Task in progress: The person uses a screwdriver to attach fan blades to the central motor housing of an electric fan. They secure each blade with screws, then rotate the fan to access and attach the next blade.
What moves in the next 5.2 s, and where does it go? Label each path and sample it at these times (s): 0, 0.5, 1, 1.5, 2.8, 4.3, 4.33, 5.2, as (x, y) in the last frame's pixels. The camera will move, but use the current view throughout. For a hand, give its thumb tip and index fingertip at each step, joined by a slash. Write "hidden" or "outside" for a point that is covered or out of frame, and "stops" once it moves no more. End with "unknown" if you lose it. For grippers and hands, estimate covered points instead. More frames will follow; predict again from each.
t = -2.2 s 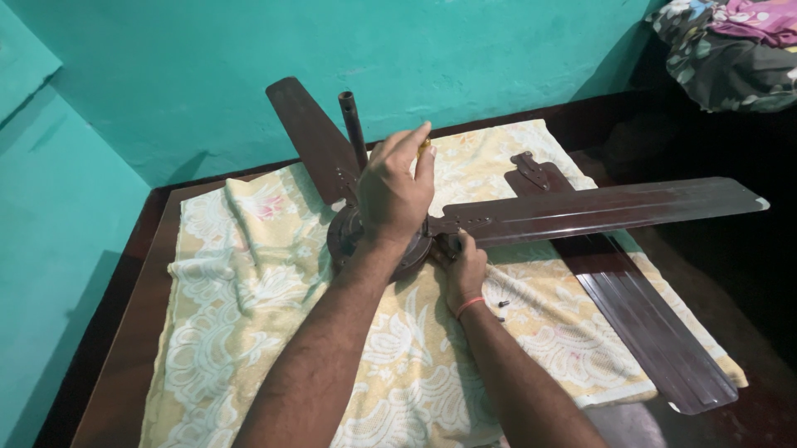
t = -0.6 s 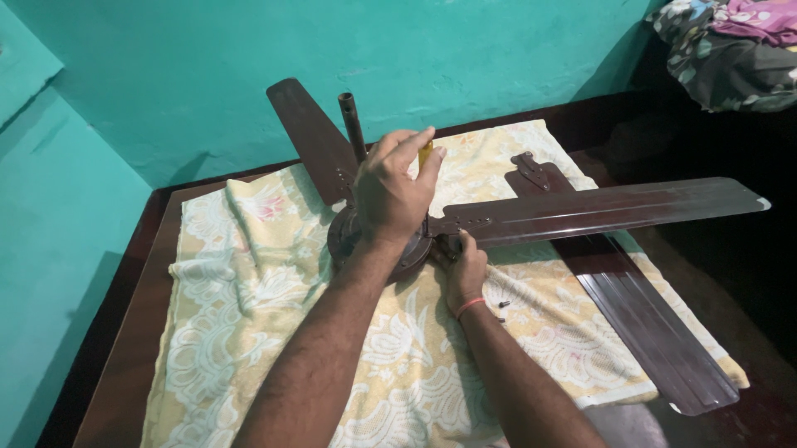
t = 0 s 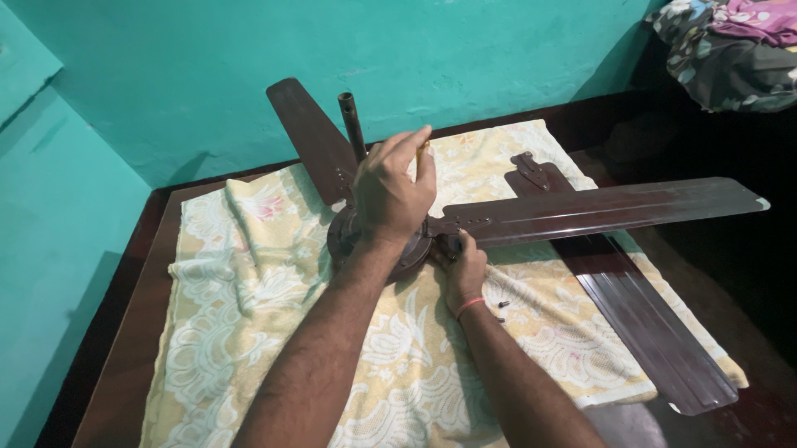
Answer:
yellow-handled screwdriver: (425, 149) (424, 154) (424, 156) (425, 157) (356, 152) hidden hidden hidden
left hand: (426, 148)/(426, 127) (432, 153)/(428, 135) (429, 151)/(430, 128) (440, 154)/(428, 129) (361, 155)/(359, 134) (365, 252)/(361, 241) (363, 251)/(360, 241) (375, 267)/(371, 256)
right hand: (464, 231)/(443, 232) (464, 231)/(443, 232) (464, 231)/(442, 232) (463, 232)/(443, 232) (462, 231)/(445, 233) (437, 227)/(433, 234) (435, 230)/(434, 234) (442, 232)/(438, 232)

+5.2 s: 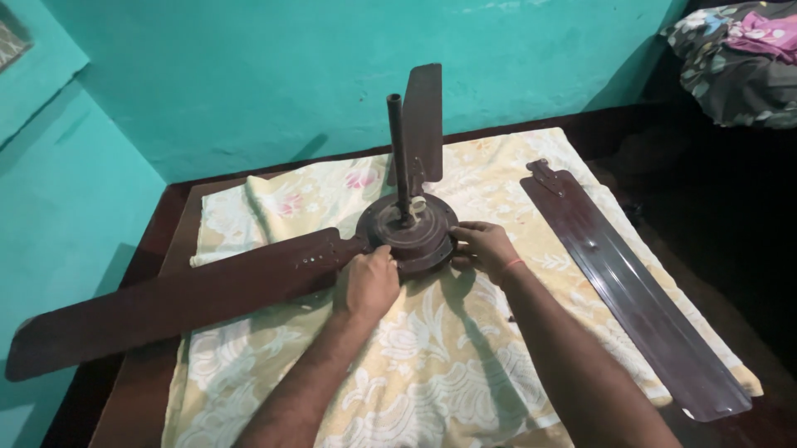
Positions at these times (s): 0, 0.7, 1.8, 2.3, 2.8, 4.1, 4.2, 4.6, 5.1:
brown fan blade: (628, 285) (628, 285) (632, 257) (582, 251) (575, 253) (572, 270) (572, 268) (608, 276) (603, 282)
left hand: (394, 261)/(389, 251) (407, 260)/(402, 249) (377, 218)/(374, 188) (370, 220)/(366, 191) (379, 223)/(374, 192) stops
right hand: (457, 231)/(453, 231) (455, 223)/(448, 221) (540, 189)/(549, 185) (522, 178)/(535, 168) (521, 181)/(538, 171) (494, 179)/(488, 180) (488, 184)/(482, 186) (468, 217)/(462, 218) (464, 226)/(462, 226)

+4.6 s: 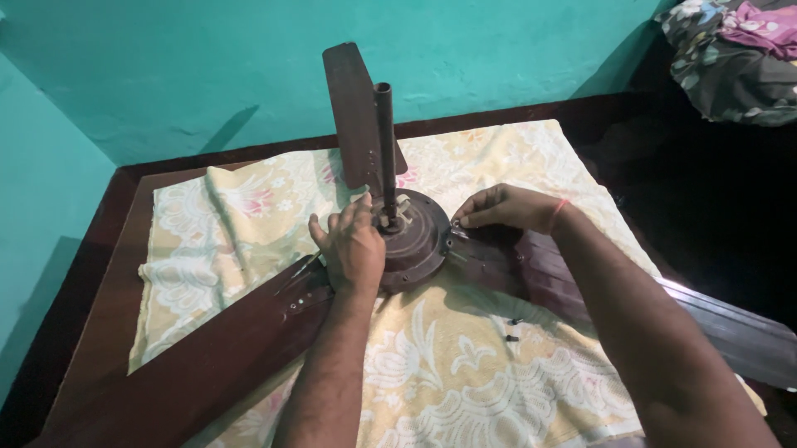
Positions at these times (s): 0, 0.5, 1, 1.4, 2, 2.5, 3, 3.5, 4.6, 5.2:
small dark screw: (516, 321) (516, 321) (516, 321) (516, 321) (515, 321) (490, 280) (465, 239) (448, 234) stops
right hand: (464, 224)/(456, 224) (458, 232)/(454, 231) (467, 231)/(464, 225) (515, 295)/(511, 287) (529, 323)/(513, 320) (516, 334)/(507, 327) (471, 241)/(465, 232) (456, 232)/(453, 223) (450, 235)/(451, 228) (450, 237)/(451, 232)

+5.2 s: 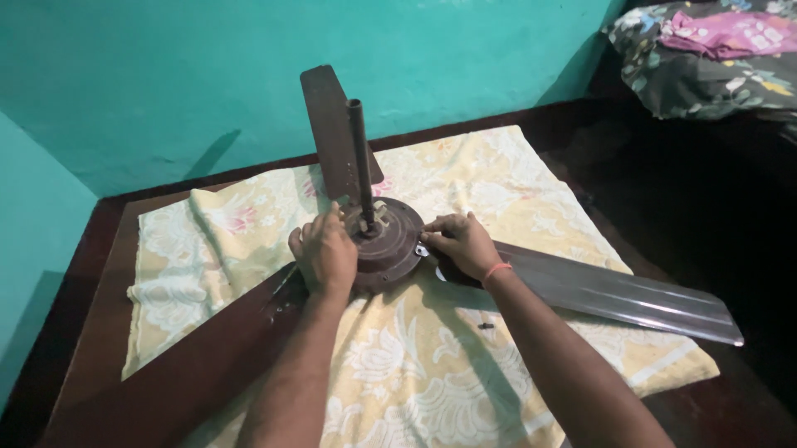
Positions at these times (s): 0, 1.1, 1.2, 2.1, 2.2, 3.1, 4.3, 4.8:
yellow-handled screwdriver: (288, 277) (408, 181) (409, 179) (415, 181) (416, 183) (420, 182) stops
left hand: (340, 228)/(334, 204) (414, 171)/(401, 140) (408, 169)/(397, 140) (415, 160)/(397, 140) (416, 159)/(398, 139) (430, 157)/(412, 132) (440, 152)/(433, 130) (428, 154)/(422, 132)

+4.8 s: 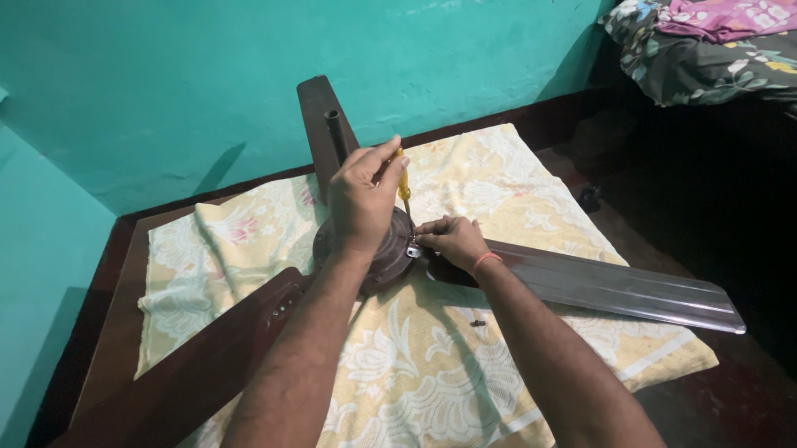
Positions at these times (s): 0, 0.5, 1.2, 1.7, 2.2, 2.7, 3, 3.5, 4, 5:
brown fan blade: (579, 281) (579, 281) (579, 281) (579, 281) (579, 281) (579, 281) (579, 281) (565, 270) (595, 246) (578, 253)
right hand: (418, 240)/(417, 236) (419, 240)/(417, 238) (418, 240)/(418, 238) (418, 240)/(418, 238) (415, 237)/(414, 235) (428, 242)/(427, 231) (439, 277)/(430, 286) (455, 251)/(457, 251) (455, 250)/(451, 252) (454, 253)/(453, 256)

